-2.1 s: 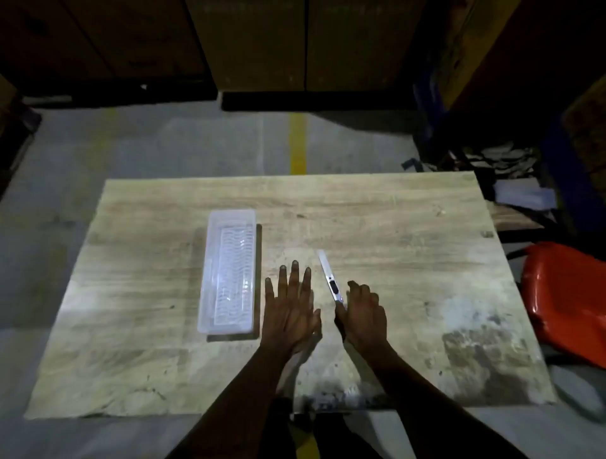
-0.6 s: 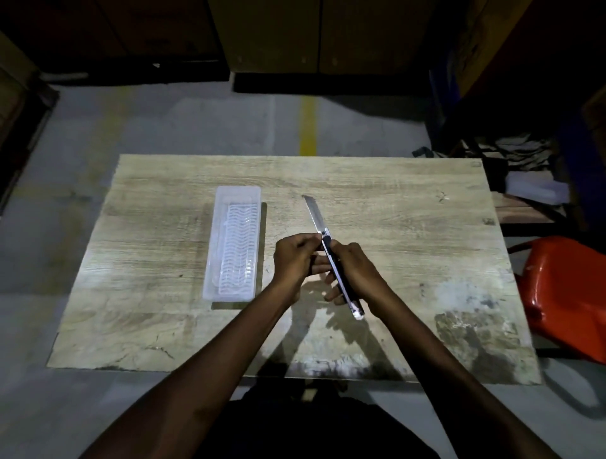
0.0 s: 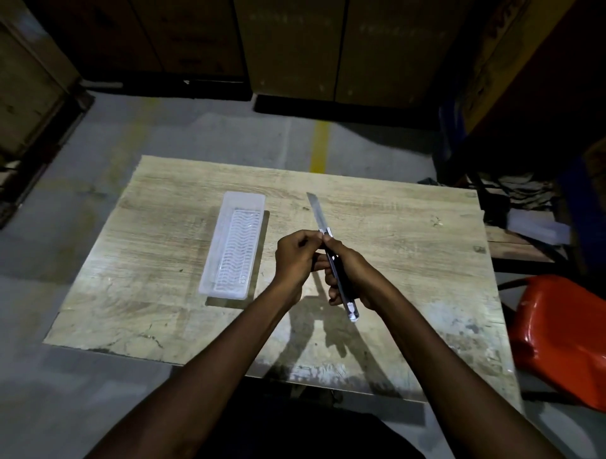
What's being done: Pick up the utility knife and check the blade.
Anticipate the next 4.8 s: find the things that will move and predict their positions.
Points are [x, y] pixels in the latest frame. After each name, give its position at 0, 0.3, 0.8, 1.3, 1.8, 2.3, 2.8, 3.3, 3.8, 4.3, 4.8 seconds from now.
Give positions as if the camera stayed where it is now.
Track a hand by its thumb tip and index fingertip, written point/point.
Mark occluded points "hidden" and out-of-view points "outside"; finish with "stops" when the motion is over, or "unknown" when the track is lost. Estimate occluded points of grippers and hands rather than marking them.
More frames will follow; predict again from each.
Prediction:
silver and black utility knife: [335, 265] [321, 260] [280, 254] [270, 244] [269, 240] [268, 241] [271, 242] [275, 232] [272, 229] [292, 246] [319, 275]
left hand: [322, 236]/[328, 241] [305, 230]/[313, 235] [266, 222]/[274, 225] [254, 208]/[260, 206] [252, 203]/[261, 202] [267, 222]/[269, 213] [270, 219]/[272, 211] [278, 217]/[286, 207] [277, 212]/[291, 200] [283, 238]/[290, 217] [240, 284]/[228, 247]
right hand: [321, 234]/[324, 271] [310, 236]/[316, 269] [278, 246]/[282, 273] [278, 249]/[273, 270] [285, 253]/[287, 259] [285, 252]/[289, 261] [290, 256]/[286, 256] [300, 249]/[300, 245] [306, 258]/[300, 248] [306, 268]/[307, 265] [326, 291]/[327, 288]

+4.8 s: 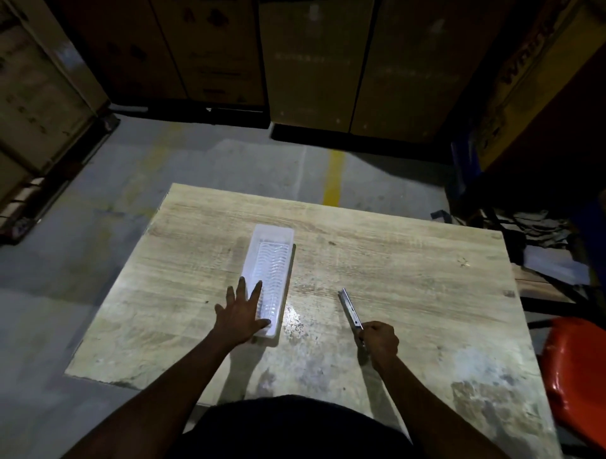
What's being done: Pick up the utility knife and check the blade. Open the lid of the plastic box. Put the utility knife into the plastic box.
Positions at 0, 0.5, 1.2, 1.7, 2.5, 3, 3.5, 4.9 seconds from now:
silver and black utility knife: [354, 317] [354, 313] [352, 315] [338, 310] [338, 310] [338, 310] [338, 310] [325, 295]
clear plastic box with wavy white insert: [268, 281] [268, 281] [268, 281] [268, 281] [287, 286] [272, 289] [267, 287] [268, 287]
clear plastic lid: [266, 277] [266, 277] [266, 277] [266, 277] [286, 279] [308, 292] [306, 305] [306, 305]
left hand: [271, 321]/[258, 281] [272, 325]/[263, 288] [266, 326]/[263, 290] [234, 299]/[234, 292] [256, 309]/[264, 304] [245, 319]/[245, 303] [237, 313]/[240, 299] [236, 309]/[238, 306]
right hand: [356, 331]/[357, 328] [356, 331]/[360, 333] [361, 333]/[362, 334] [277, 298]/[284, 278] [252, 338]/[271, 293] [322, 338]/[319, 330] [328, 334]/[334, 337] [331, 294]/[335, 297]

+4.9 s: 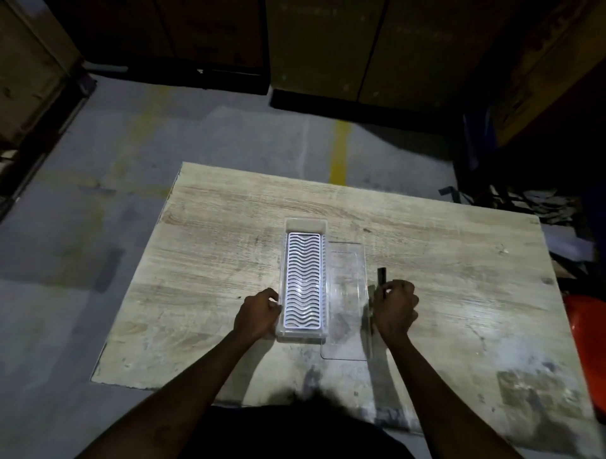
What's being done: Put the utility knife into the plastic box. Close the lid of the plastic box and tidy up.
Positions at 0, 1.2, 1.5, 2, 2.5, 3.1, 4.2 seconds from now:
silver and black utility knife: [383, 295] [311, 289] [310, 289] [310, 295] stops
clear plastic lid: [346, 300] [346, 300] [346, 300] [346, 300] [347, 278] [306, 267] [305, 274]
left hand: [278, 308]/[279, 304] [281, 305]/[278, 305] [281, 305]/[277, 306] [276, 319]/[276, 312] [272, 319]/[277, 321] [276, 316]/[277, 319] [275, 334]/[277, 321]
right hand: [379, 290]/[382, 292] [309, 287]/[314, 284] [307, 279]/[318, 276] [379, 344]/[382, 345] [368, 325]/[367, 312] [306, 327]/[300, 294] [326, 329]/[329, 312]

